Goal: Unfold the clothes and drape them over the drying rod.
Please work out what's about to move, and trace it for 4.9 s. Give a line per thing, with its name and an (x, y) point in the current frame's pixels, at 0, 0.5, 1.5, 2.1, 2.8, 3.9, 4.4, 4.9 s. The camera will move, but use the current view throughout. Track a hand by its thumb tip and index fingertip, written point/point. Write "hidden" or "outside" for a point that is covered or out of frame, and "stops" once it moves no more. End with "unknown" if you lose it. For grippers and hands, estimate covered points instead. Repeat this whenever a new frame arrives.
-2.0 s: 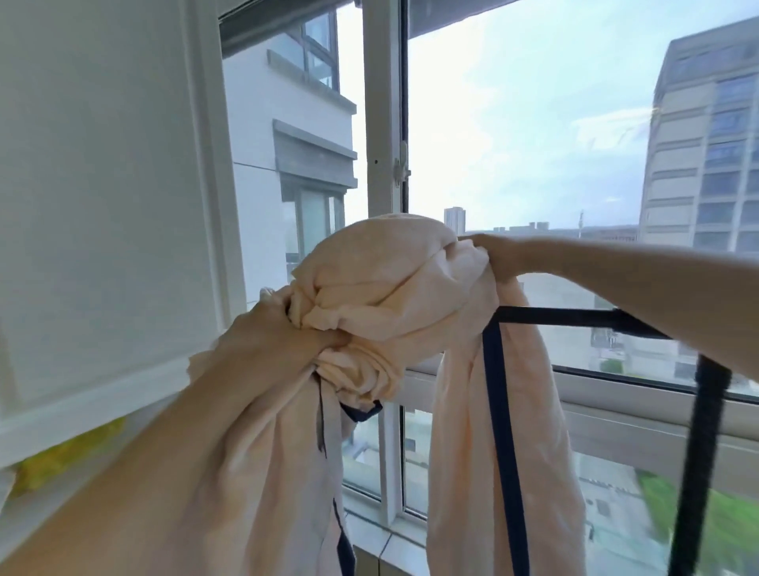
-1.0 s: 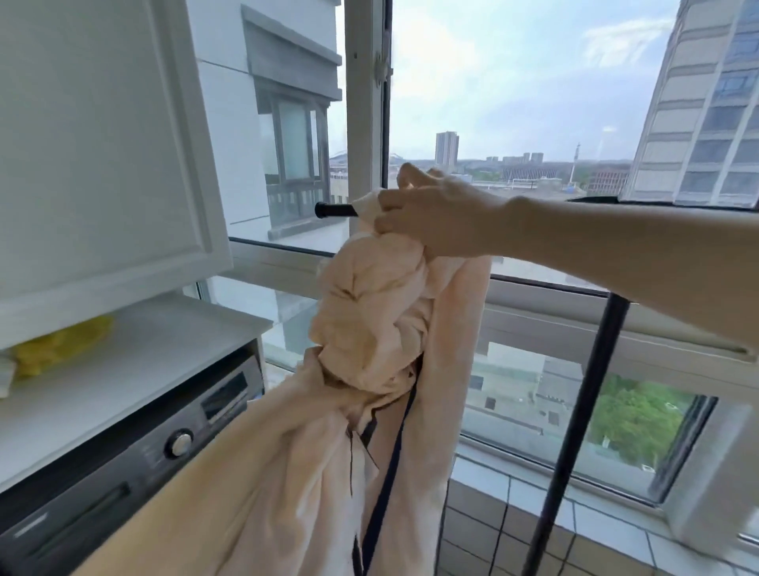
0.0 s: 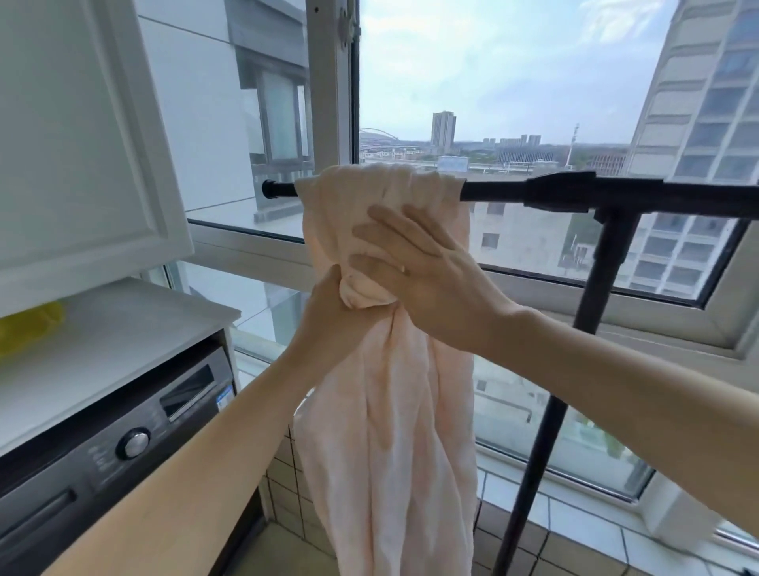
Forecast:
peach sheet with navy trim: (391, 374) (350, 353) (348, 337) (306, 367) (341, 368) (345, 379) (346, 388) (350, 382)
left hand: (394, 299)/(370, 277) (365, 339)/(360, 296) (379, 188)/(373, 146) (296, 240)/(314, 246) (357, 285)/(368, 248) (380, 323)/(373, 323) (370, 345)/(367, 343) (358, 356)/(359, 359)
right hand: (394, 262)/(366, 255) (363, 287)/(414, 249) (409, 135)/(425, 120) (327, 248)/(410, 198) (347, 295)/(413, 281) (394, 271)/(398, 189) (343, 356)/(393, 331) (363, 366)/(395, 336)

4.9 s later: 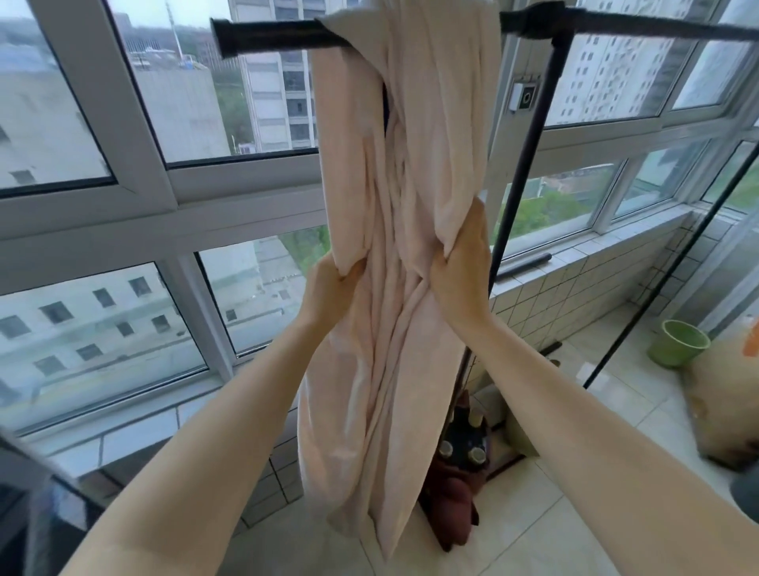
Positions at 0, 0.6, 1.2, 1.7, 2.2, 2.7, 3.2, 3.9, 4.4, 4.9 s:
peach sheet with navy trim: (395, 273) (406, 285) (404, 288) (388, 279) (402, 278) (431, 235) (446, 193) (495, 198) (463, 166) (450, 164)
left hand: (359, 259)/(360, 262) (355, 283)/(355, 282) (362, 314)/(368, 300) (342, 220)/(340, 226) (347, 213)/(344, 223) (390, 85)/(369, 55) (398, 2)/(389, 42) (489, 18)/(478, 38) outside outside
right hand: (438, 235)/(458, 192) (414, 270)/(475, 224) (424, 241)/(464, 210) (414, 282)/(442, 250) (415, 248)/(471, 195) (440, 109)/(451, 69) (480, 58)/(487, 51) (519, 10)/(504, 11) outside outside

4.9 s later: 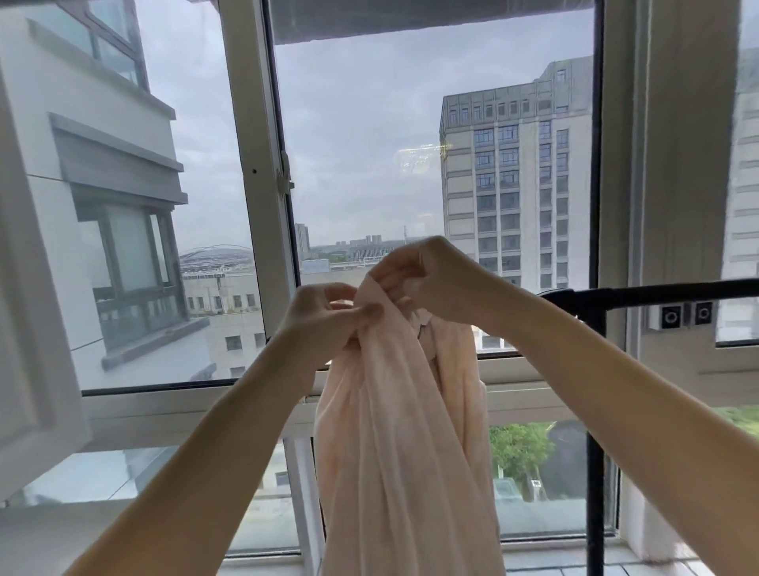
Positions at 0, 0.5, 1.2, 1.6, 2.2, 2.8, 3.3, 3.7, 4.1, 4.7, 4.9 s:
peach sheet with navy trim: (409, 445) (386, 437) (387, 431) (389, 449) (391, 464) (541, 417) (576, 434) (545, 442) (485, 426) (448, 459) (459, 451)
left hand: (382, 312)/(375, 305) (339, 309)/(354, 306) (330, 313)/(322, 289) (373, 309)/(357, 307) (364, 304)/(358, 319) (472, 242)/(476, 258) (425, 282)/(428, 301) (405, 275)/(407, 295) (321, 285)/(329, 304) (307, 311)/(312, 331) (308, 288)/(313, 306)
right hand: (407, 286)/(370, 287) (416, 295)/(411, 301) (364, 280)/(355, 273) (430, 307)/(429, 299) (384, 343)/(422, 352) (540, 237)/(554, 249) (581, 265)/(616, 281) (474, 293)/(482, 296) (508, 266)/(509, 272) (373, 312)/(377, 320) (430, 288)/(423, 289)

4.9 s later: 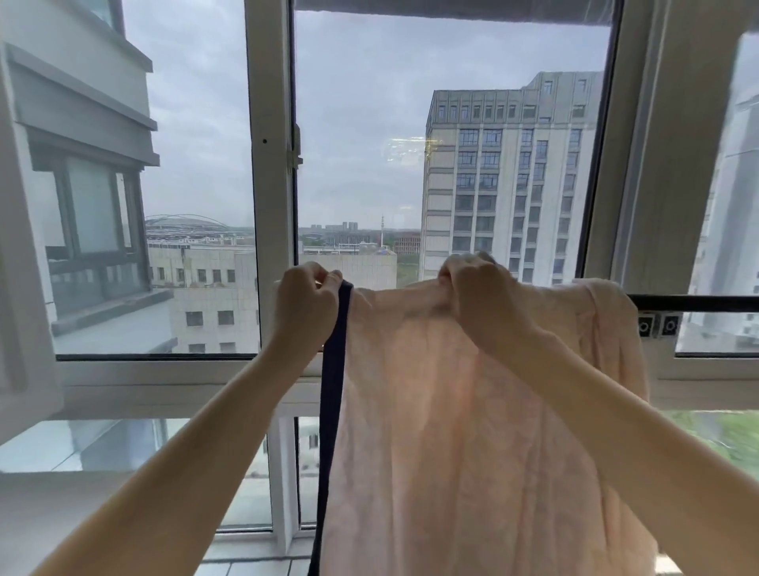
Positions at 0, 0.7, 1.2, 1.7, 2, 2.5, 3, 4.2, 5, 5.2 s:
peach sheet with navy trim: (474, 433) (485, 454) (468, 450) (454, 445) (441, 435) (458, 465) (471, 452) (451, 453) (462, 463) (469, 464)
left hand: (335, 266)/(339, 285) (344, 316)/(347, 348) (345, 326)/(356, 325) (335, 323)/(336, 314) (330, 343)/(328, 340) (340, 433)/(340, 425) (332, 528)/(323, 536) (315, 538)/(316, 539) outside outside
right hand: (454, 278)/(446, 278) (396, 301)/(401, 303) (326, 311)/(355, 312) (367, 305)/(359, 299) (357, 328)/(350, 321) (340, 402)/(363, 422) (362, 514)/(362, 533) outside outside outside

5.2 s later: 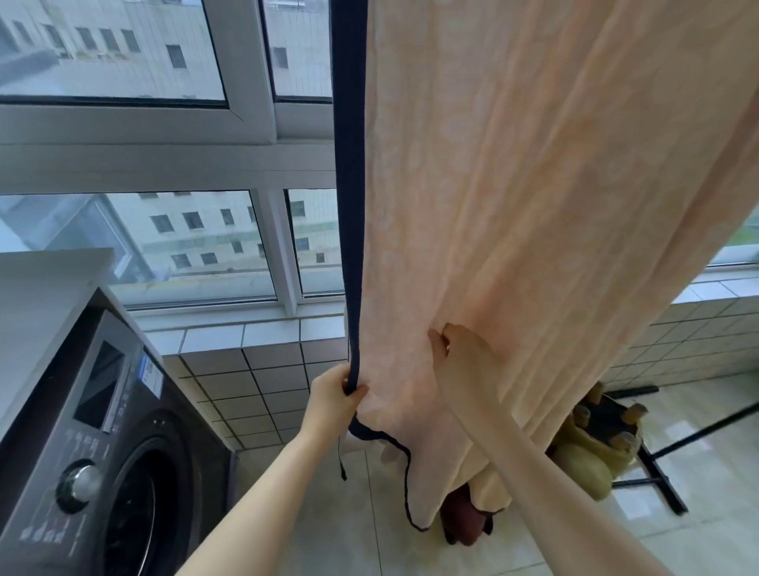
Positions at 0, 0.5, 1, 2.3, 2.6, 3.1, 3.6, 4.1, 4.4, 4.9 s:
peach sheet with navy trim: (510, 220) (494, 220) (490, 232) (504, 205) (501, 206) (492, 211) (493, 221) (494, 203) (507, 219) (532, 199)
left hand: (363, 389)/(361, 387) (344, 445)/(350, 450) (358, 392)/(343, 415) (336, 285)/(332, 271) (337, 301)/(348, 298) (324, 298)/(324, 294) (332, 359)/(332, 365) (331, 310)/(324, 325) (278, 236)/(271, 260) (283, 123)/(258, 43)
right hand: (437, 327)/(441, 355) (434, 376)/(429, 386) (422, 414)/(415, 416) (328, 287)/(362, 272) (326, 273)/(354, 283) (363, 300)/(369, 320) (360, 304)/(365, 326) (353, 300)/(356, 320) (387, 215)/(380, 220) outside

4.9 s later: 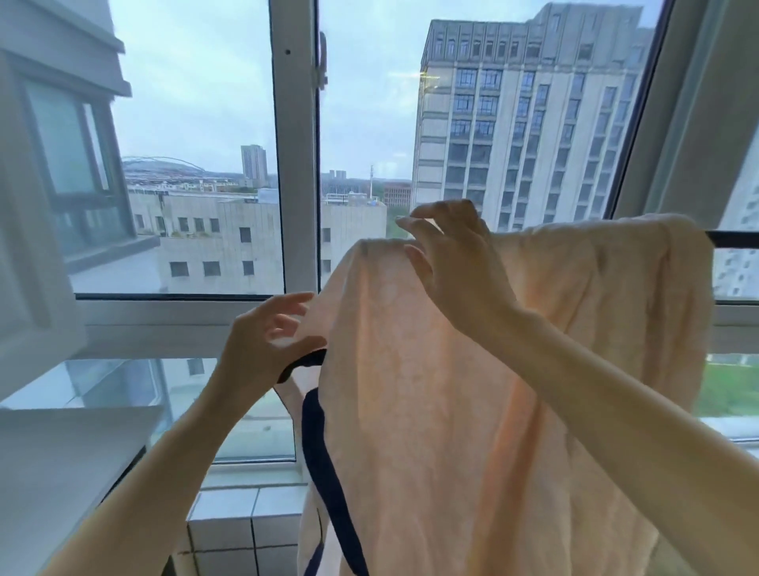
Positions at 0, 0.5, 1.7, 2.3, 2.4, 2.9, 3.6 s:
peach sheet with navy trim: (498, 398) (499, 378) (570, 363) (570, 357) (567, 359) (590, 351) (565, 354)
left hand: (326, 341)/(317, 299) (327, 265)/(327, 258) (495, 229)/(476, 254) (584, 229)/(566, 222) (599, 229)/(577, 216) (674, 258)/(618, 214) (525, 233)/(523, 237)
right hand: (411, 246)/(408, 219) (426, 217)/(426, 224) (593, 213)/(582, 219) (712, 230)/(686, 217) (712, 243)/(694, 220) (667, 236)/(652, 206) (639, 225)/(617, 224)

